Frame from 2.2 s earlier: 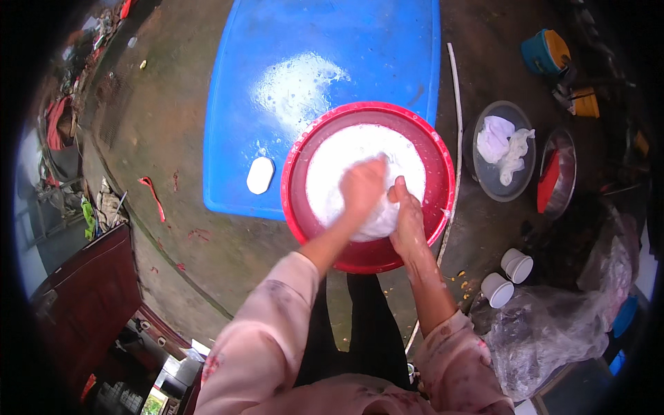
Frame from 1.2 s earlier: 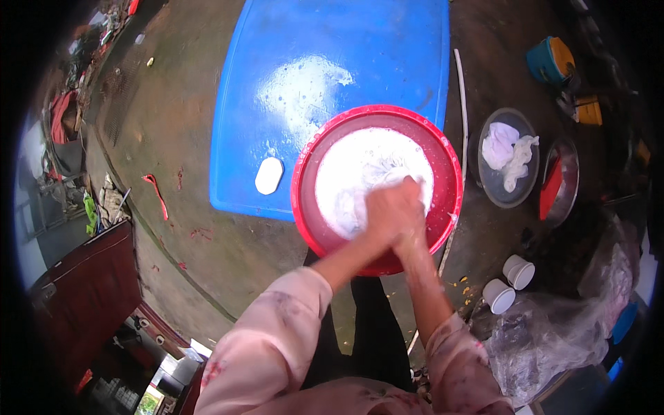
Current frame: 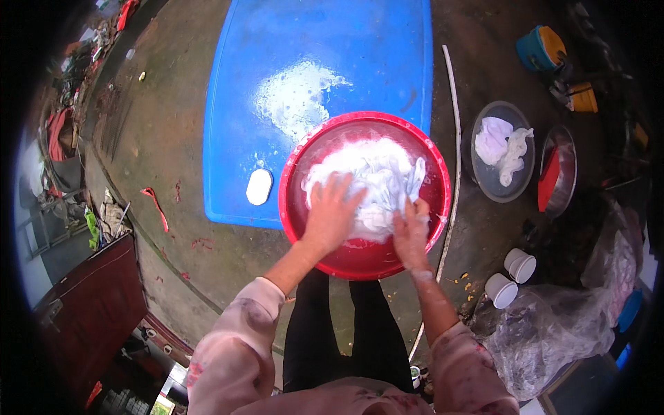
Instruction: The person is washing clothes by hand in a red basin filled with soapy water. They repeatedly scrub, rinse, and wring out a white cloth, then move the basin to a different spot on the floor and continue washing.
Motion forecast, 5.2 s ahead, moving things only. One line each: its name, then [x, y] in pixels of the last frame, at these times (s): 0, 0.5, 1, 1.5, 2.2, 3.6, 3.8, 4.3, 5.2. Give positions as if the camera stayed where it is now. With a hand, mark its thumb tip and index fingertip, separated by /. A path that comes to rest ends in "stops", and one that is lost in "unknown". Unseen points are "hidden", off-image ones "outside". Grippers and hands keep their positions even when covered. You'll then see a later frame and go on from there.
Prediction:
white patterned cloth: [382, 192] [382, 196] [393, 203] [380, 196] [407, 211] [369, 198] [386, 196] [385, 201] [387, 188]
left hand: [351, 213]/[362, 191] [373, 172]/[353, 157] [395, 180]/[388, 168] [365, 214]/[365, 192] [394, 209]/[396, 191] [353, 172]/[352, 171] [361, 192]/[366, 170] [396, 197]/[381, 183] [370, 204]/[369, 186]
right hand: [397, 215]/[404, 195] [412, 193]/[407, 187] [407, 187]/[397, 180] [376, 230]/[384, 213] [416, 193]/[399, 185] [413, 190]/[408, 183] [381, 218]/[382, 190] [417, 184]/[392, 187] [384, 213]/[394, 191]

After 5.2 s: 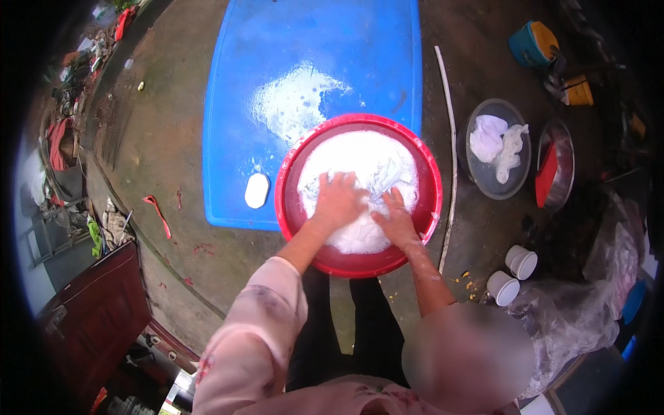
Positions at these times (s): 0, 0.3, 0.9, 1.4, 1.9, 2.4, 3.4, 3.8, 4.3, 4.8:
white patterned cloth: [379, 189] [376, 188] [385, 190] [382, 192] [376, 192] [393, 194] [364, 201] [377, 200] [381, 215] [368, 211]
left hand: [363, 204]/[361, 187] [373, 201]/[359, 179] [339, 192]/[332, 176] [379, 166]/[364, 151] [361, 168]/[354, 162] [406, 226]/[397, 208] [411, 222]/[403, 207] [341, 186]/[329, 183] [418, 244]/[415, 234] [351, 199]/[346, 202]
right hand: [377, 213]/[387, 191] [388, 188]/[371, 186] [394, 204]/[404, 189] [409, 194]/[402, 188] [398, 184]/[390, 176] [413, 183]/[389, 173] [410, 193]/[386, 199] [405, 214]/[404, 193] [389, 187]/[366, 192] [376, 201]/[375, 186]

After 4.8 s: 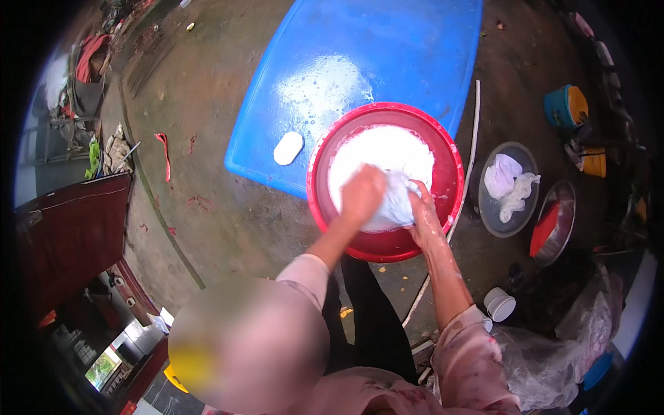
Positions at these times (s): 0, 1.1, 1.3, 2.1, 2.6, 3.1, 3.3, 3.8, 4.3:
white patterned cloth: [394, 199] [393, 189] [395, 196] [440, 217] [415, 200] [417, 210] [416, 208] [400, 191] [413, 191]
white soap bar: [288, 147] [288, 147] [288, 147] [288, 147] [288, 147] [288, 147] [288, 147] [295, 142] [400, 190]
left hand: [383, 182]/[378, 184] [328, 165]/[323, 157] [322, 186]/[338, 177] [349, 192]/[351, 177] [339, 216]/[358, 199] [330, 233]/[335, 229] [350, 242]/[338, 244] [299, 165]/[301, 137] [410, 201]/[403, 176]
right hand: [405, 192]/[405, 180] [454, 226]/[456, 212] [461, 223]/[463, 213] [541, 273]/[533, 240] [512, 241]/[499, 230] [488, 252]/[483, 242] [477, 247]/[481, 223] [403, 182]/[392, 170] [386, 201]/[393, 177]

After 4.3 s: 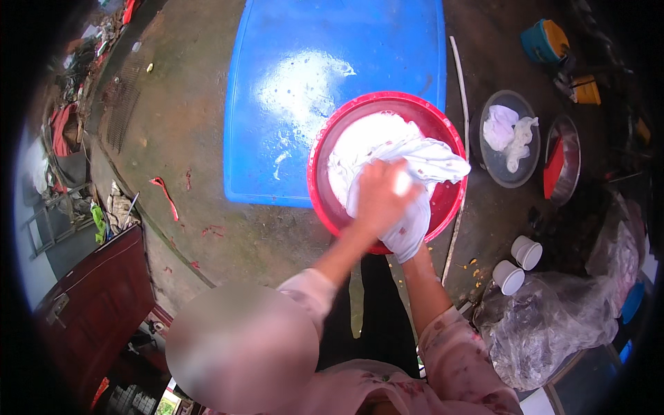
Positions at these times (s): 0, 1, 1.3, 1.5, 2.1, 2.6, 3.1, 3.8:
white patterned cloth: [415, 182] [426, 206] [427, 202] [421, 182] [410, 176] [416, 181] [404, 182] [405, 160]
white soap bar: [402, 183] [415, 176] [418, 176] [456, 244] [440, 217] [296, 166] [286, 168] [286, 168]
left hand: [414, 189]/[401, 166] [427, 189]/[419, 178] [425, 183]/[418, 170] [456, 230]/[458, 213] [444, 220]/[438, 200] [293, 140]/[294, 133] [374, 192]/[380, 147] [412, 172]/[402, 174]
right hand: [390, 199]/[392, 172] [410, 220]/[411, 191] [427, 220]/[415, 195] [432, 212]/[419, 190] [390, 205]/[407, 200] [429, 201]/[416, 188] [395, 216]/[404, 186] [416, 157]/[396, 157]

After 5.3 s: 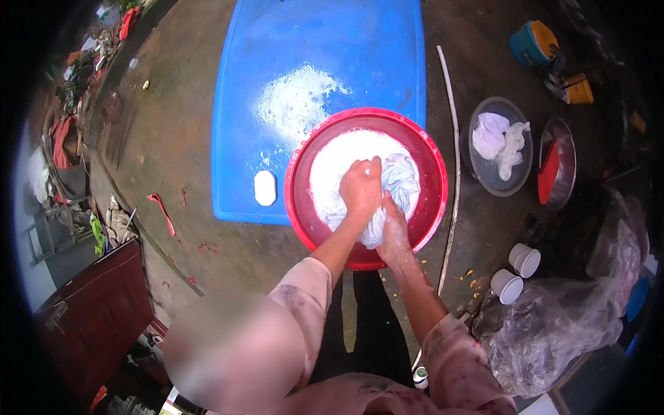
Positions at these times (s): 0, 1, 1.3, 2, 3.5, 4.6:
white patterned cloth: [389, 195] [400, 203] [394, 197] [396, 196] [391, 190] [418, 213]
white soap bar: [266, 188] [266, 188] [266, 188] [266, 188] [400, 216] [409, 208]
left hand: [382, 180]/[381, 187] [395, 206]/[385, 196] [388, 172]/[376, 180] [339, 163]/[325, 151] [411, 212]/[407, 191] [416, 201]/[419, 180]
right hand: [392, 193]/[378, 192] [403, 194]/[388, 197] [403, 187]/[386, 184] [452, 204]/[444, 188] [385, 201]/[392, 179] [385, 215]/[400, 193]

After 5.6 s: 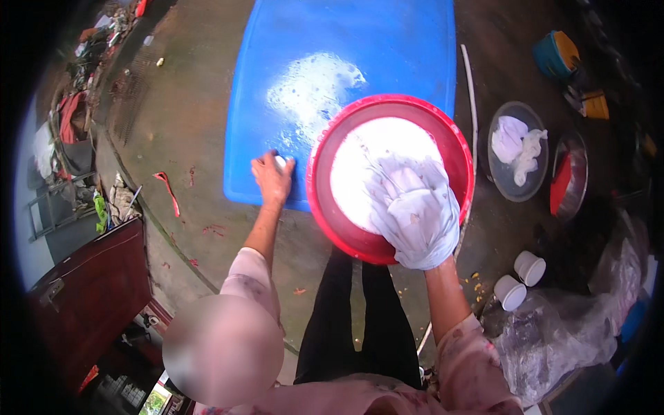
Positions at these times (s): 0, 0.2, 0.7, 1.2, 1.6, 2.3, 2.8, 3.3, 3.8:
white patterned cloth: [415, 210] [424, 213] [428, 208] [422, 204] [406, 200] [418, 164] [408, 179] [406, 183] [387, 174]
left hand: [287, 163]/[269, 151] [375, 190]/[355, 152] [444, 216]/[434, 221] [426, 197]/[423, 202] [355, 159]/[352, 159] [429, 178]/[411, 174] [393, 172]/[377, 166] [389, 168]/[379, 170] [348, 164]/[333, 160]
right hand: [392, 211]/[405, 187] [400, 215]/[418, 185] [441, 207]/[426, 195] [433, 193]/[417, 186] [438, 202]/[422, 197] [428, 168]/[412, 166] [422, 169]/[414, 172] [417, 181]/[404, 167] [413, 172]/[414, 160]

